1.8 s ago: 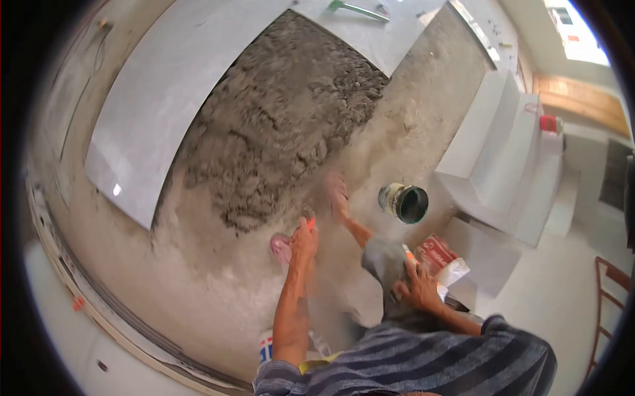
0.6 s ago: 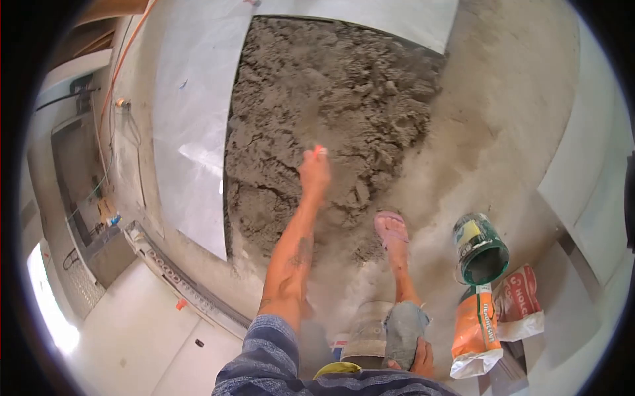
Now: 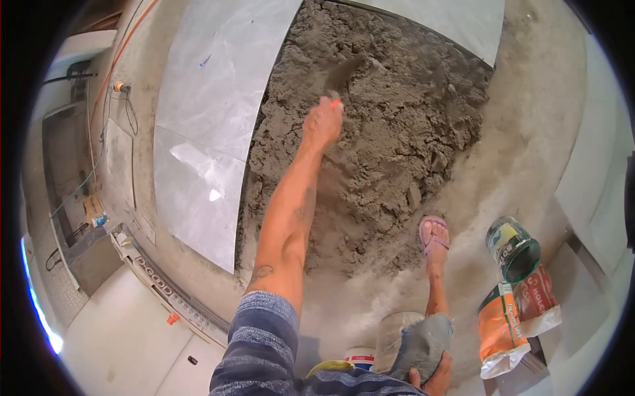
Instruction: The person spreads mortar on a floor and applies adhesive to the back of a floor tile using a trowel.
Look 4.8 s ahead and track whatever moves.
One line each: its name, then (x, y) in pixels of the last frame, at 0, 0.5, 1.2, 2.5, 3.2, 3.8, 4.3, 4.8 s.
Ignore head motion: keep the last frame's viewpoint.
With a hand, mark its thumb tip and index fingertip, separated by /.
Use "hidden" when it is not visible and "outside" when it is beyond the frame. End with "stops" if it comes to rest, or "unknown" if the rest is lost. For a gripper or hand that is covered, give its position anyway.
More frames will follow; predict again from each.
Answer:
orange-handled trowel: (336, 89) (280, 135) (229, 178) (316, 174) (288, 273) stops
left hand: (339, 105)/(327, 106) (292, 152)/(285, 156) (232, 184)/(231, 178) (323, 180)/(322, 185) (291, 279)/(283, 278) (260, 385)/(256, 378) outside outside
right hand: (410, 371)/(448, 352) (409, 368)/(444, 350) (302, 390)/(322, 390) (318, 391)/(338, 390) outside/(343, 393) outside outside outside

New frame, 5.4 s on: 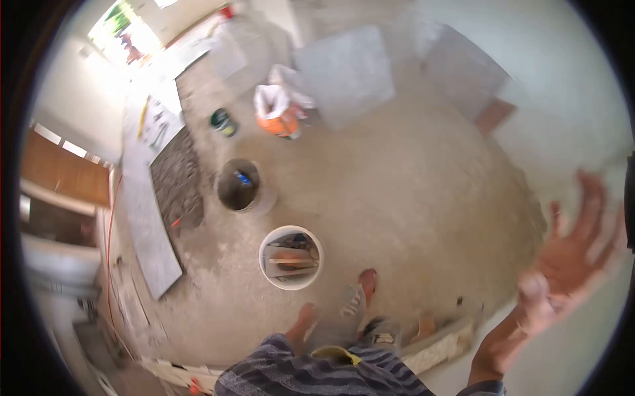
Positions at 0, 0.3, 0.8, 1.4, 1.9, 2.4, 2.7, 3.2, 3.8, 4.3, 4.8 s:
white bucket with blue and red label: (291, 257) (291, 257) (297, 258) (320, 307) (331, 331) stops
gray cement-coated bucket: (242, 185) (242, 185) (244, 187) (272, 201) (302, 247) stops
large square floor tile: (346, 75) (346, 75) (346, 75) (346, 75) (346, 75) (346, 75) (338, 73) (338, 75) (348, 81) (368, 80) (376, 102)
blue-handled trowel: (244, 180) (244, 180) (244, 180) (273, 201) (297, 236) hidden hidden hidden hidden hidden hidden
left hand: (320, 307)/(311, 304) (309, 290)/(313, 293) (307, 282)/(308, 282) (329, 325)/(332, 323) (377, 312)/(383, 312) (388, 202)/(386, 209) (392, 134)/(390, 142) (347, 125)/(342, 132) (301, 79)/(312, 91) (318, 85)/(319, 86) (334, 100)/(334, 105)
right hand: (528, 257)/(582, 199) (354, 225)/(355, 221) (265, 186)/(266, 191) (296, 212)/(292, 216) (332, 256)/(332, 259) (331, 89)/(331, 81) (326, 46)/(325, 38) (331, 48)/(327, 41) (357, 42)/(356, 39) (396, 28)/(396, 35) (405, 63)/(407, 64)

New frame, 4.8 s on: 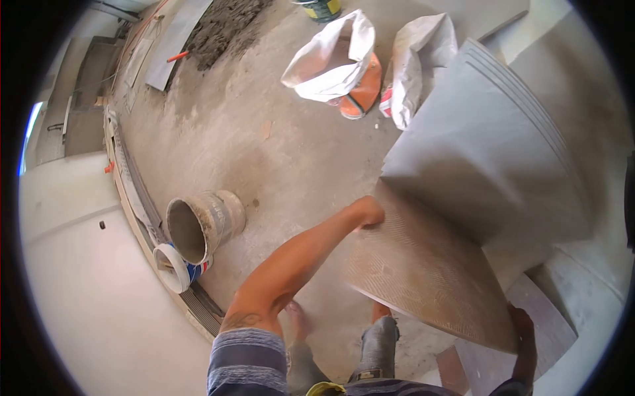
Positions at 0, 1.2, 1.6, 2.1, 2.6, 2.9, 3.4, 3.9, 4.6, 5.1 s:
large square floor tile: (430, 269) (195, 311) (178, 299) (176, 280) (169, 272) stops
blue-handled trowel: hidden hidden (211, 209) (211, 209) (211, 209) (211, 209) (199, 227) (197, 232) (211, 222) (213, 228)
left hand: (380, 223)/(371, 224) (171, 343)/(178, 349) (174, 334)/(180, 340) (166, 306)/(171, 309) (162, 303)/(160, 303) (167, 250)/(168, 245) (192, 231)/(190, 230) (190, 244)/(189, 240) (211, 230)/(214, 231) (201, 230)/(203, 238)
right hand: (506, 316)/(508, 313) (199, 313)/(217, 324) (166, 286)/(176, 290) (176, 275)/(184, 280) (193, 282)/(197, 278) (206, 320)/(209, 310) (228, 313)/(238, 305) (221, 306)/(229, 298) stops

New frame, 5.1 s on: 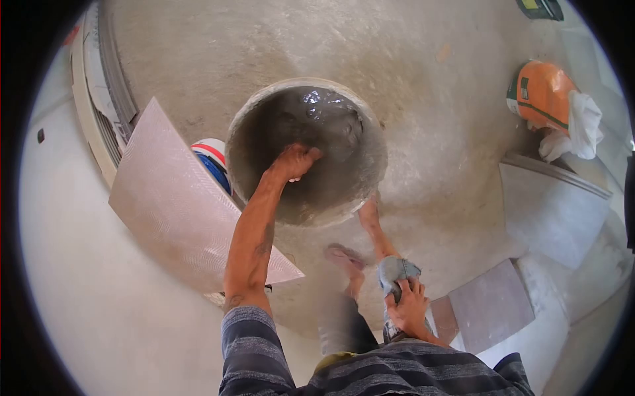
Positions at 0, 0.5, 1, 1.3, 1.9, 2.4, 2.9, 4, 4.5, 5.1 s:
blue-handled trowel: (325, 148) (300, 197) (196, 221) (195, 225) (207, 251) (276, 137) (316, 140) (338, 158) (191, 244) (199, 227)
left hand: (319, 152)/(308, 165) (272, 229)/(271, 241) (210, 255)/(197, 252) (209, 260)/(201, 258) (226, 284)/(229, 288) (289, 154)/(278, 145) (325, 151)/(313, 153) (314, 190)/(313, 190) (195, 288)/(195, 274) (209, 272)/(196, 265)
right hand: (390, 297)/(399, 281) (376, 312)/(383, 298) (383, 306)/(394, 294) (382, 308)/(394, 293) (392, 305)/(402, 293) (396, 294)/(403, 283) (398, 292)/(406, 280) (374, 308)/(393, 291) (372, 305)/(387, 294) (368, 319)/(383, 306)

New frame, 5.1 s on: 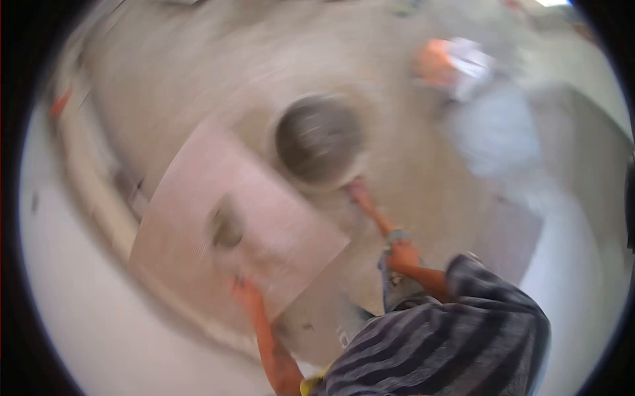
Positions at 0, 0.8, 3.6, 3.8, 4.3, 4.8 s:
blue-handled trowel: (229, 246) hidden hidden (264, 371) (205, 278) (286, 157)
left hand: (247, 277)/(234, 276) (271, 271)/(241, 268) (352, 342)/(357, 338) (281, 361)/(289, 351) (226, 280)/(222, 286) (303, 176)/(296, 183)
right hand: (390, 259)/(395, 244) (413, 251)/(414, 243) (486, 174)/(486, 167) (460, 208)/(460, 204) (399, 265)/(405, 239) (391, 221)/(397, 197)

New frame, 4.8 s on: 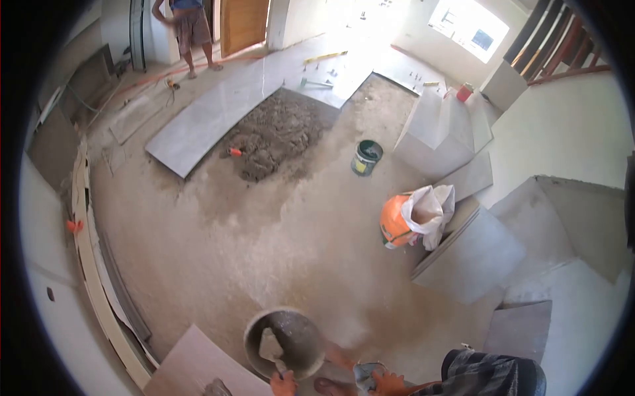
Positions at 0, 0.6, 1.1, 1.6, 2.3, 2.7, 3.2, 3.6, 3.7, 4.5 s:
blue-handled trowel: (275, 356) (284, 348) (269, 343) (283, 334) (295, 334) (262, 381) outside outside outside outside
left hand: (290, 372)/(285, 374) (303, 359)/(292, 358) (278, 339)/(273, 339) (292, 338)/(286, 333) (292, 342)/(296, 350) outside outside outside outside outside
right hand: (372, 393)/(377, 371) (351, 363)/(355, 344) (380, 395)/(383, 377) outside/(383, 378) (370, 388)/(371, 369) (361, 387)/(355, 368) (359, 386)/(352, 368) outside/(344, 390) outside outside

